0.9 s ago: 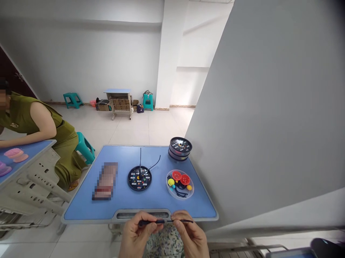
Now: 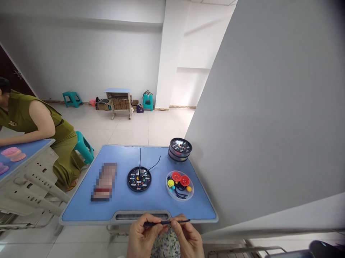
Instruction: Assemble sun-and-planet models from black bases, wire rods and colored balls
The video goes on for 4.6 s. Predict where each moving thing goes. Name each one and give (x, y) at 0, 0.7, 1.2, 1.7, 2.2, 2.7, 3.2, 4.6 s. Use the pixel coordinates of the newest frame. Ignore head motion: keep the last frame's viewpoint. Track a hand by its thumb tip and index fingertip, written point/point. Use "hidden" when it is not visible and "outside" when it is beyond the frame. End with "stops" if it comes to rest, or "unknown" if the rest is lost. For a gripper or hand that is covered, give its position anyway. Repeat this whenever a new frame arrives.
black plastic connector arm: (154, 224) (156, 220) (156, 220) (156, 221) (157, 207) (137, 177) (139, 174) (146, 173)
curved black wire rod: (181, 221) (182, 218) (181, 217) (180, 219) (177, 204) (152, 166) (154, 165) (156, 169)
left hand: (163, 220)/(161, 224) (164, 220)/(160, 210) (160, 215)/(161, 218) (162, 217)/(162, 221) (153, 209)/(153, 201) (137, 174)/(138, 172) (140, 168)/(141, 167) (140, 174)/(142, 174)
right hand: (172, 218)/(170, 222) (174, 216)/(171, 220) (172, 215)/(169, 213) (172, 215)/(168, 218) (170, 203)/(166, 205) (157, 186)/(157, 177) (150, 184)/(148, 178) (147, 185)/(141, 171)

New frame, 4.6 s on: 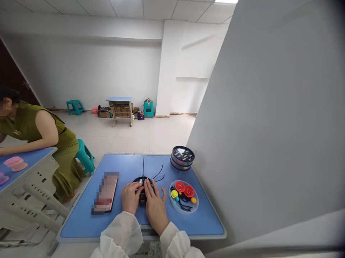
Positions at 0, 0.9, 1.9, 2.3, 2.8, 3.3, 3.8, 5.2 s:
black plastic connector arm: hidden (183, 200) (160, 227) (158, 228) (157, 223) (157, 223) (156, 230) (157, 234)
curved black wire rod: hidden hidden hidden (186, 199) (186, 198) (182, 211) (183, 232) (182, 236)
left hand: (142, 184)/(144, 185) (149, 211)/(150, 200) (157, 219)/(160, 216) (155, 219)/(157, 215) (153, 212)/(154, 216) (160, 220)/(156, 217) (161, 229)/(156, 229) (163, 234)/(162, 235)
right hand: (149, 197)/(143, 181) (191, 197)/(187, 197) (191, 209)/(186, 208) (192, 198)/(190, 202) (186, 193)/(189, 197) (182, 208)/(180, 211) (176, 230)/(177, 230) (173, 233)/(170, 235)

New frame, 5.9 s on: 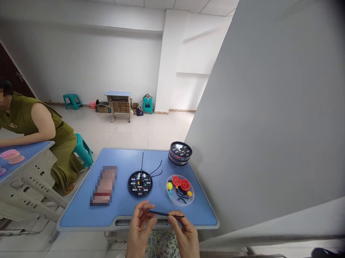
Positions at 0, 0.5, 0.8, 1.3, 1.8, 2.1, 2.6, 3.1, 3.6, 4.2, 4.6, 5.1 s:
black plastic connector arm: (157, 213) (147, 206) (141, 191) (135, 174) (134, 173) (134, 174) (135, 173) (135, 175) (136, 179) stops
curved black wire rod: (177, 216) (159, 210) (127, 189) (123, 178) (120, 176) (119, 176) (121, 175) (121, 176) (123, 178) stops
left hand: (154, 214)/(149, 201) (145, 202)/(148, 199) (143, 190)/(142, 189) (135, 174)/(135, 174) (132, 172)/(132, 172) (131, 172)/(132, 173) (132, 171)/(133, 172) (133, 171)/(133, 173) (135, 174)/(132, 176) (130, 189)/(126, 184) (133, 196)/(130, 191) (134, 196)/(131, 191)
right hand: (169, 213)/(167, 214) (161, 218)/(159, 210) (146, 194)/(145, 188) (143, 173)/(141, 173) (142, 172)/(140, 172) (141, 173)/(139, 173) (140, 173)/(140, 174) (141, 173)/(140, 173) (142, 177)/(141, 179) (157, 188)/(154, 183) (188, 185)/(184, 188) (187, 190)/(183, 189)

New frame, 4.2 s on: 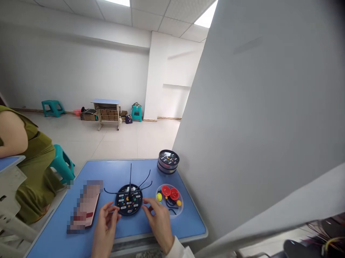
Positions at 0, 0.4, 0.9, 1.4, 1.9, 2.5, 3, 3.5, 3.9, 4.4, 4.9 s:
short black plastic connector: hidden hidden hidden hidden hidden hidden hidden (172, 202) (153, 227) (150, 235) (142, 241)
short curved black wire rod: hidden hidden hidden hidden hidden hidden hidden (173, 207) (163, 235) (157, 237) (158, 234)
left hand: (117, 206)/(113, 201) (120, 214)/(117, 208) (120, 214)/(117, 208) (121, 214)/(118, 209) (120, 215)/(120, 210) (121, 215)/(120, 210) (121, 216)/(120, 211) (121, 216)/(122, 211) (142, 229)/(147, 214) (144, 234)/(149, 231) (143, 240)/(141, 238)
right hand: (146, 201)/(143, 196) (177, 194)/(173, 198) (176, 199)/(172, 199) (176, 197)/(172, 204) (175, 193)/(172, 199) (175, 195)/(174, 199) (176, 202)/(172, 204) (180, 202)/(174, 204) (156, 225)/(154, 226) (152, 236)/(152, 235) unknown

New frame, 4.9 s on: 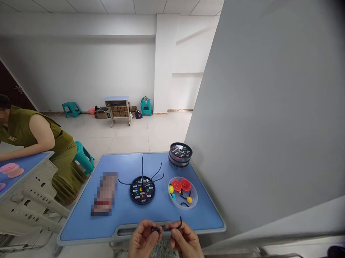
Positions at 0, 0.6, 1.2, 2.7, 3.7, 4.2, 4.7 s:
short black plastic connector: (155, 229) (153, 229) (162, 234) (160, 233) (163, 238) (164, 237) (162, 236)
short curved black wire rod: (171, 225) (171, 221) (174, 228) (172, 235) stops
left hand: (157, 229)/(155, 227) (155, 229)/(153, 227) (163, 233)/(162, 233) (162, 234)/(162, 233) (159, 238)/(162, 240) (160, 236)/(163, 238) (160, 234)/(161, 236)

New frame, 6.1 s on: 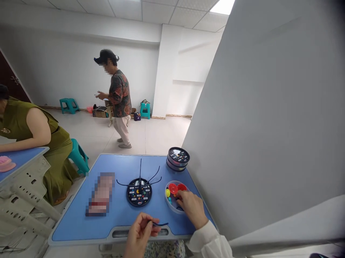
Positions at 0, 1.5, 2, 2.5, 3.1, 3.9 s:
short black plastic connector: (151, 224) hidden hidden hidden (167, 205) (154, 223)
curved black wire rod: (177, 199) (194, 194) (194, 197) (194, 199) (171, 214) (167, 221)
left hand: (152, 217)/(154, 221) (181, 191)/(183, 194) (183, 193)/(183, 195) (178, 190)/(184, 192) (169, 205)/(170, 205) (152, 223)/(152, 222)
right hand: (180, 199)/(177, 196) (195, 186)/(194, 186) (197, 188)/(196, 190) (196, 190)/(193, 189) (172, 203)/(170, 202) (165, 221)/(165, 219)

